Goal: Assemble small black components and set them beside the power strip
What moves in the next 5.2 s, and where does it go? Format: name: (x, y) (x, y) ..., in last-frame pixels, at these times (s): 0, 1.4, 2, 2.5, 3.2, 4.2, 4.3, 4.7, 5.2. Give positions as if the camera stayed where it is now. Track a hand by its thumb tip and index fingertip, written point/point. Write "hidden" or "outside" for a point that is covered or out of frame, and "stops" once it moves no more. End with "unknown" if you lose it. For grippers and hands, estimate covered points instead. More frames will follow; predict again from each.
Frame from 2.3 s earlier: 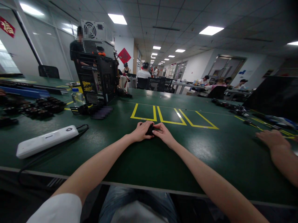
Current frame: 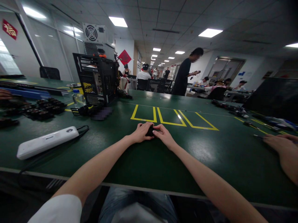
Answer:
small black round component: (150, 131) (150, 131) (151, 131) (150, 131) (151, 131) (157, 132) (159, 132) (150, 156) (84, 149)
left hand: (153, 138)/(155, 126) (152, 138)/(155, 126) (153, 138)/(155, 126) (153, 138)/(155, 126) (152, 138)/(154, 126) (157, 137)/(155, 126) (157, 139)/(159, 125) (151, 166)/(158, 154) (91, 152)/(90, 142)
right hand: (154, 133)/(154, 129) (153, 135)/(154, 129) (154, 135)/(154, 128) (154, 133)/(153, 128) (154, 136)/(154, 130) (158, 136)/(158, 128) (159, 138)/(159, 127) (154, 162)/(147, 137) (161, 133)/(159, 129)

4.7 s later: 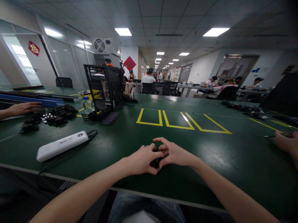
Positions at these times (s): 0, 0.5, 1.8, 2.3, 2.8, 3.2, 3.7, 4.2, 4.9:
small black round component: (157, 161) (93, 153) (158, 137) stops
left hand: (158, 171)/(165, 159) (100, 155)/(98, 146) (160, 142)/(161, 130) stops
right hand: (161, 168)/(152, 142) (167, 137)/(165, 132) (159, 134)/(158, 133) (161, 137)/(161, 133) (161, 138)/(161, 133) (160, 139)/(161, 134) (160, 136)/(160, 132) stops

